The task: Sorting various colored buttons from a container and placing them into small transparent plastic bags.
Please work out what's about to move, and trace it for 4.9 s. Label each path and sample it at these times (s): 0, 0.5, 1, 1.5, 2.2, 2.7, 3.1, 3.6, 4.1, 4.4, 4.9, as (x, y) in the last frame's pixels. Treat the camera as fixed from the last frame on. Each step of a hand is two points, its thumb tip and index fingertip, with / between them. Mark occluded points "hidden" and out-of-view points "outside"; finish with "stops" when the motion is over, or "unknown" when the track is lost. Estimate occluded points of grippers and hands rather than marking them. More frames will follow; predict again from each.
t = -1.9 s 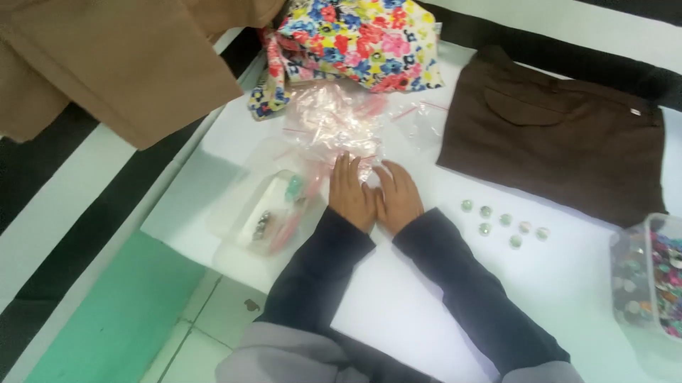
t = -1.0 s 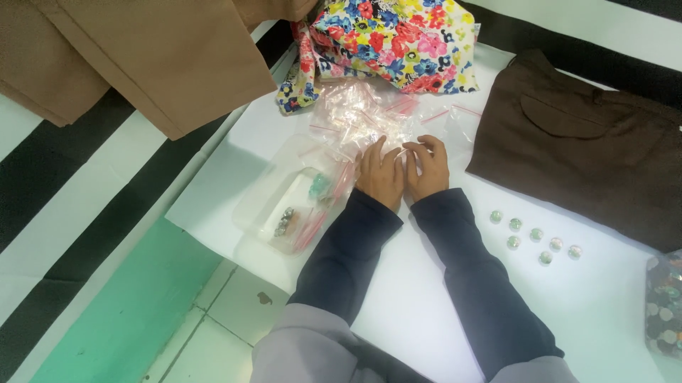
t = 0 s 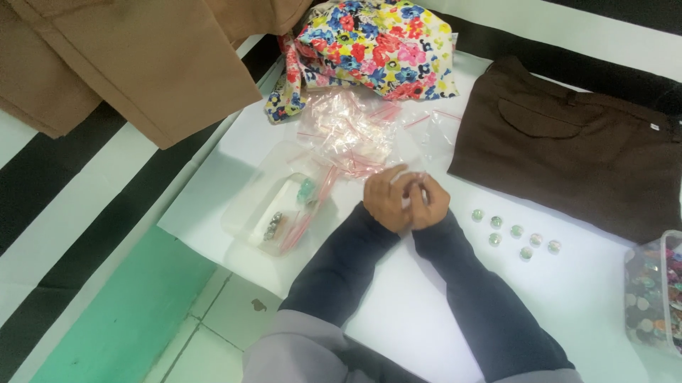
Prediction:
small clear zip bag: (416, 185) (445, 212) (476, 240) (508, 269) (503, 250) (503, 248) (501, 241) (503, 231) (519, 229) (525, 226) (515, 227)
left hand: (423, 183)/(423, 177) (498, 285)/(520, 284) (513, 293)/(543, 289) (518, 273)/(536, 254) (512, 262)/(513, 229) (517, 263)/(519, 233) (505, 247)/(511, 217) (478, 223)/(489, 197) (489, 235)/(485, 193) (492, 228)/(488, 202) (486, 226)/(483, 203)
right hand: (414, 181)/(405, 187) (473, 216)/(459, 222) (520, 248)/(500, 255) (526, 259)/(508, 258) (503, 258)/(517, 250) (504, 256)/(501, 249) (517, 253)/(504, 244) (526, 253)/(521, 243) (555, 250)/(533, 244) (560, 250)/(538, 244) (528, 249)/(527, 242)

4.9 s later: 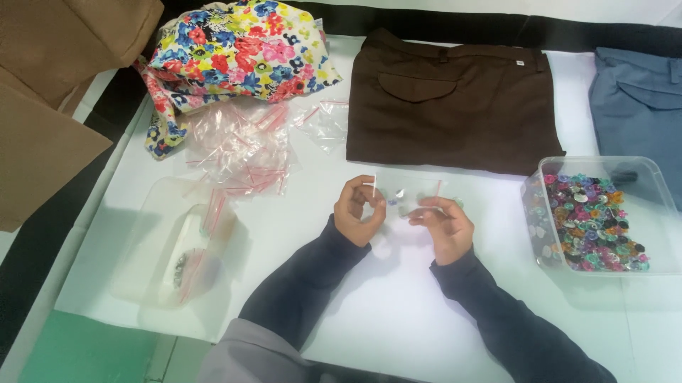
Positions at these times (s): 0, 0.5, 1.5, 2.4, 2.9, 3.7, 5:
small clear zip bag: (409, 194) (401, 197) (394, 194) (390, 218) (368, 205) (380, 218) (408, 230)
left hand: (383, 202)/(374, 181) (392, 202)/(387, 190) (390, 197)/(387, 188) (398, 228)/(407, 183) (385, 202)/(369, 168) (358, 183)/(390, 181) (422, 245)/(417, 204)
right hand: (425, 211)/(425, 204) (412, 223)/(411, 205) (417, 212)/(404, 206) (398, 220)/(398, 213) (375, 267)/(385, 254) (589, 176)/(591, 177) (424, 231)/(422, 224)

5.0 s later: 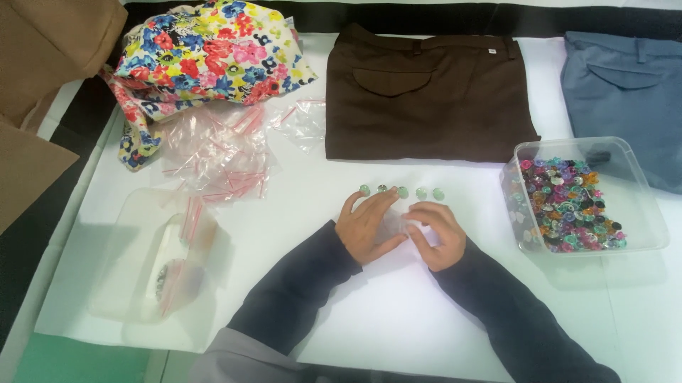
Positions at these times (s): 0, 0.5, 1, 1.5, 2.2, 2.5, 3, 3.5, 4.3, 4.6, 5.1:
small clear zip bag: (390, 223) (360, 208) (362, 207) (389, 222) (387, 226) (388, 227) (375, 214) (338, 189) (386, 221) (379, 215) (340, 196)
pale green button: (421, 193) (419, 197) (418, 200) (418, 200) (418, 200) (418, 200) (415, 201) (413, 203) (410, 221) hidden hidden
pale green button: (438, 194) (435, 194) (432, 195) (405, 230) hidden hidden hidden hidden hidden hidden hidden
left hand: (405, 238)/(397, 198) (377, 200)/(346, 164) (363, 197)/(339, 157) (403, 233)/(395, 192) (403, 240)/(398, 200) (406, 241)/(398, 198) (393, 224)/(381, 190) (352, 180)/(327, 164) (403, 239)/(397, 201) (398, 232)/(385, 197) (328, 179)/(332, 161)
right hand: (406, 224)/(403, 217) (427, 204)/(422, 192) (428, 199)/(437, 192) (405, 231)/(408, 231) (401, 238)/(399, 227) (399, 228)/(396, 225) (416, 220)/(414, 202) (417, 206)/(419, 202) (410, 223)/(411, 224) (416, 225)/(413, 210) (388, 213)/(394, 198)

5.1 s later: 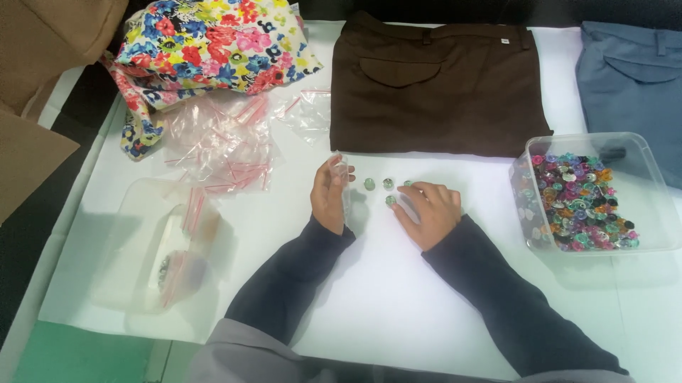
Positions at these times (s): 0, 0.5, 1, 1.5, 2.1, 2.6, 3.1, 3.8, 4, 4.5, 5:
small clear zip bag: (346, 189) (386, 213) (388, 215) (378, 207) (348, 189) (384, 214) (390, 216) (356, 193) (364, 197) (381, 207) (339, 185)
pale green button: (408, 184) (408, 184) (408, 184) (408, 184) (404, 189) (422, 195) hidden hidden hidden hidden hidden
pale green button: (391, 200) (420, 196) (408, 209) hidden hidden hidden hidden hidden hidden hidden hidden
left hand: (335, 172)/(338, 154) (402, 229)/(393, 195) (403, 227)/(394, 193) (398, 215)/(380, 181) (350, 192)/(341, 163) (403, 230)/(393, 189) (405, 231)/(398, 191) (365, 190)/(351, 162) (377, 197)/(365, 166) (396, 214)/(384, 177) (343, 180)/(328, 153)
right hand: (395, 207)/(401, 192) (418, 197)/(418, 194) (410, 206)/(409, 206) (416, 198)/(409, 182) (403, 198)/(405, 182) (421, 199)/(419, 193) (413, 212)/(400, 200) (388, 213)/(384, 192) (398, 206)/(392, 193) (398, 220)/(396, 190) (367, 202)/(361, 179)

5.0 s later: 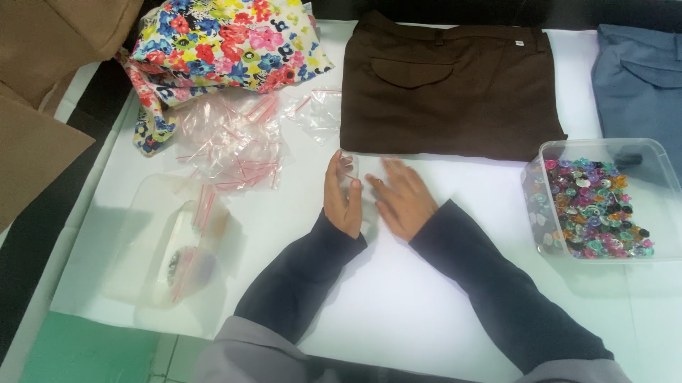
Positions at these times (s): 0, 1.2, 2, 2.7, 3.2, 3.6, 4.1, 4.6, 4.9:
small clear zip bag: (348, 184) (384, 195) (392, 173) (396, 176) (400, 169) (397, 175) (397, 167) (401, 174) (400, 173)
left hand: (353, 179)/(338, 152) (399, 208)/(383, 170) (385, 187)/(381, 186) (393, 195)/(390, 187) (395, 198)/(390, 189) (392, 197)/(388, 187) (389, 189)/(391, 189) (395, 199)/(391, 190) (394, 204)/(389, 188)
right hand: (376, 202)/(370, 178) (395, 197)/(402, 165) (394, 195)/(398, 186) (393, 188)/(393, 192) (402, 183)/(399, 183) (396, 196)/(395, 184) (395, 193)/(397, 187) stops

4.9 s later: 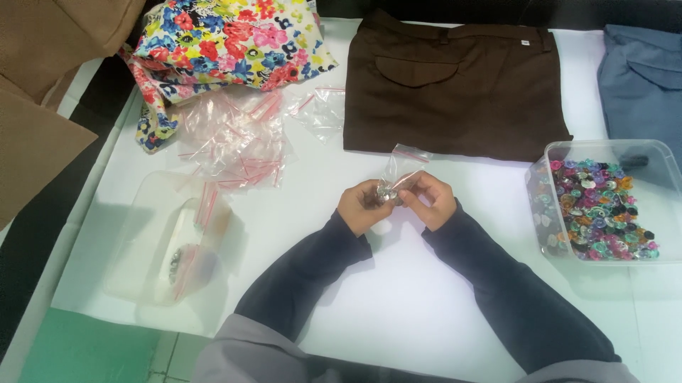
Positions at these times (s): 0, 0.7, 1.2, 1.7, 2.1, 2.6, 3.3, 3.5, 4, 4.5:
right hand: (398, 191)/(394, 188) (398, 190)/(395, 186) (399, 186)/(399, 180) (399, 187)/(400, 185) (396, 189)/(399, 184) (397, 189)/(398, 186) (408, 179)/(405, 180) (406, 180)/(405, 179) (400, 190)/(400, 183) (408, 184)/(405, 187)

